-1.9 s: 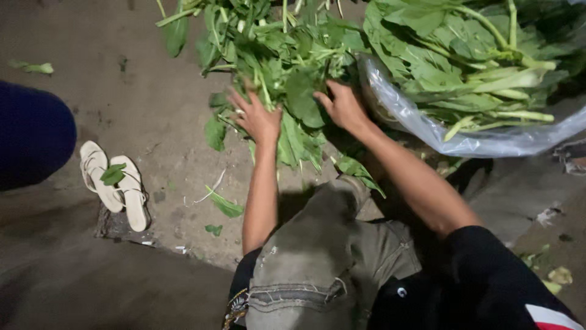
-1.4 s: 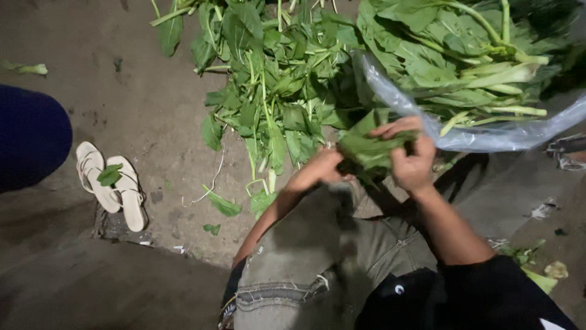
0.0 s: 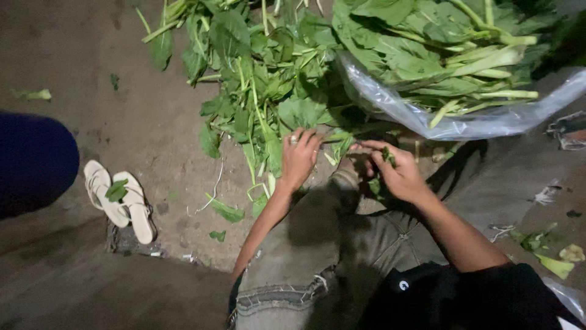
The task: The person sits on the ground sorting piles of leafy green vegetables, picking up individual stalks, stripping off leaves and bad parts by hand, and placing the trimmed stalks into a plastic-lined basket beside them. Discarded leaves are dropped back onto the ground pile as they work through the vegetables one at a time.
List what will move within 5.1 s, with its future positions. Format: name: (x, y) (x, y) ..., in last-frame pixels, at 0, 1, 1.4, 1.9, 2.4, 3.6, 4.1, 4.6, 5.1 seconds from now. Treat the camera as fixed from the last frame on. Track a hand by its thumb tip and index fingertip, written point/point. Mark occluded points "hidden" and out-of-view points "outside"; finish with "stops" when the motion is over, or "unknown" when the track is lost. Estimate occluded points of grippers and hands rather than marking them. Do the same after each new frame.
bunch of leafy green stalks: (383, 170) (359, 163) (370, 156) (370, 163) (323, 153) (336, 140) (481, 47) (442, 15) (440, 26)
left hand: (318, 146)/(320, 137) (308, 138)/(303, 134) (292, 122)/(282, 115) (267, 129)/(259, 122) (296, 145)/(295, 133) (326, 159)/(329, 147) (328, 160)/(326, 150) (328, 156)/(326, 147) (290, 132)/(271, 122)
right hand: (375, 153)/(366, 144) (354, 166)/(345, 143) (375, 165)/(356, 138) (365, 159)/(356, 142) (314, 156)/(314, 130) (321, 144)/(323, 136) (562, 20)/(527, 14) (406, 77)/(416, 32) (411, 52)/outside

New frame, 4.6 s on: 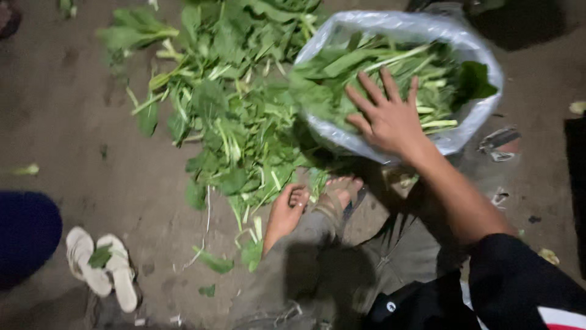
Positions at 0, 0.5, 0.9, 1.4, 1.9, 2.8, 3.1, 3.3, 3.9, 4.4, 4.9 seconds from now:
bunch of leafy green stalks: hidden hidden hidden hidden hidden hidden (250, 177) (324, 174) (327, 173) (324, 175) (324, 154)
pile of loose green leaves: (247, 151) (247, 151) (251, 145) (253, 183) (257, 179) (257, 179) (257, 179) (257, 179) (264, 181) (258, 184) (251, 180)
left hand: (307, 195)/(304, 187) (270, 178)/(252, 171) (262, 156)/(234, 127) (218, 197)/(223, 187) (215, 216)/(191, 217) (243, 178)/(237, 172) (254, 189)/(260, 181) (306, 189)/(317, 184) (281, 157)/(271, 143) (233, 194)/(209, 189) (277, 159)/(246, 147)
right hand: (359, 119)/(358, 86) (358, 101)/(361, 58) (317, 199)/(311, 186) (318, 195)/(317, 186) (319, 195)/(318, 186) (318, 200)/(315, 191) (316, 189)/(312, 189) (328, 173)/(320, 176) (326, 176)/(320, 179) (317, 181)/(316, 180) (316, 160)/(316, 164)

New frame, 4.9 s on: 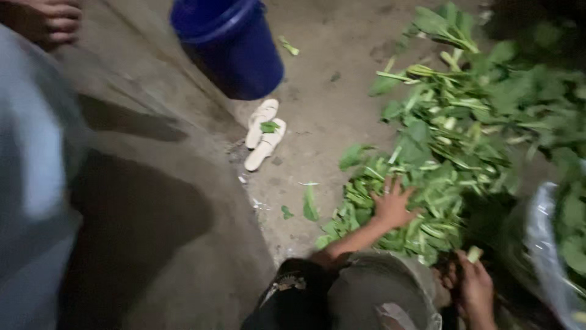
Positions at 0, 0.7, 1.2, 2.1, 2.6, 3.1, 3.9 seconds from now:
bunch of leafy green stalks: (472, 257) (458, 257) (453, 265) (482, 299) (461, 286) (443, 269) (536, 321)
pile of loose green leaves: (403, 202) (405, 210) (423, 217) stops
left hand: (433, 213)/(422, 178) (441, 198)/(435, 182) (453, 192)/(455, 186) (459, 219)/(485, 206) (410, 218)/(411, 215) (422, 241)/(434, 247) (407, 276)/(427, 258)
right hand: (459, 252)/(453, 254) (448, 256)/(441, 255) (450, 261)/(457, 253) (477, 311)/(469, 298) (443, 278)/(450, 275) (451, 267)/(448, 262) (509, 311)/(511, 305)

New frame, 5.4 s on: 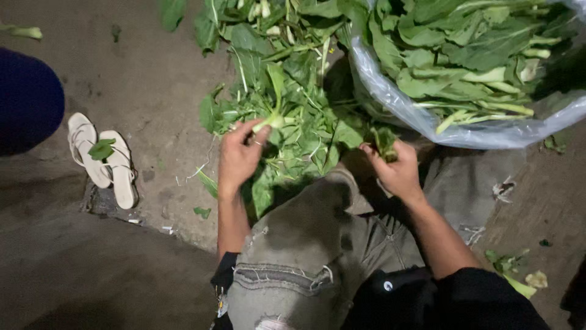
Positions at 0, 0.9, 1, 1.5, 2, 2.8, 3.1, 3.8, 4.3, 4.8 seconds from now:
bunch of leafy green stalks: (383, 145) (584, 202) (532, 93) (463, 48) (459, 64) (447, 65) stops
handful of pale green stalks: (272, 115) (287, 115) (304, 120) (335, 38) (340, 37) (203, 153) (211, 161) (228, 144) (287, 122) (160, 155)
pile of loose green leaves: (288, 133) (288, 133) (288, 133) (288, 133) (288, 133) (248, 127) (237, 123) (226, 107) stops
left hand: (274, 135)/(273, 124) (284, 123)/(290, 118) (300, 126)/(308, 119) (354, 42)/(351, 35) (364, 56)/(357, 28) (213, 144)/(208, 139) (220, 154)/(215, 149) (240, 143)/(233, 136) (293, 131)/(282, 119) (168, 150)/(168, 148)
right hand: (367, 150)/(367, 143) (564, 185)/outside (514, 71)/outside (403, 75)/(445, 17) (402, 59)/(433, 17) (303, 161)/(270, 131) (274, 130)/(261, 105) (328, 129)/(330, 115) (328, 137)/(328, 130) (331, 134)/(332, 127)

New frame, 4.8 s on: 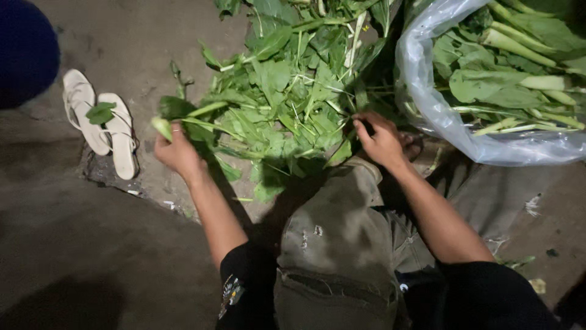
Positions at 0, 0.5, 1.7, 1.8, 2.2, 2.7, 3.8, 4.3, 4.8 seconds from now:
handful of pale green stalks: (167, 127) (181, 123) (225, 107) (251, 110) (334, 109) (290, 113) (266, 124) (285, 117) (301, 111)
left hand: (176, 123)/(175, 120) (199, 114)/(190, 114) (229, 112)/(228, 91) (260, 107)/(259, 92) (335, 117)/(326, 96) (302, 116)/(301, 114) (274, 115)/(284, 117) (307, 105)/(301, 88) (325, 126)/(318, 117)
right hand: (356, 124)/(356, 116) (353, 125)/(352, 118) (353, 109)/(377, 86) (337, 115)/(350, 88) (337, 161)/(329, 146) (339, 128)/(333, 102) (317, 160)/(313, 148) (348, 130)/(347, 122) (349, 124)/(347, 119)

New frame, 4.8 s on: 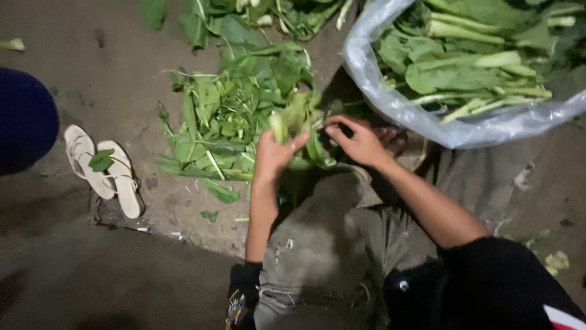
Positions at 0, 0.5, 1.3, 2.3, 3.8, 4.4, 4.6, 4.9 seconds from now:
handful of pale green stalks: (282, 125) (99, 202) hidden (296, 138) (252, 96) (166, 112) (165, 138) (172, 123)
pile of loose green leaves: (233, 115) (233, 115) (233, 115) (233, 115) (233, 115) (245, 132) (239, 138) (243, 134)
left hand: (308, 135)/(299, 127) (103, 189)/(99, 164) (265, 113)/(237, 122) (296, 144)/(285, 135) (262, 102)/(243, 81) (189, 118)/(179, 122) (178, 149)/(160, 149) (184, 139)/(173, 136)
right hand: (328, 129)/(326, 124) (329, 131)/(330, 122) (324, 143)/(324, 133) (351, 134)/(353, 121) (360, 149)/(358, 129) (367, 135)/(366, 121) (359, 133)/(357, 119) (359, 132)/(357, 121)

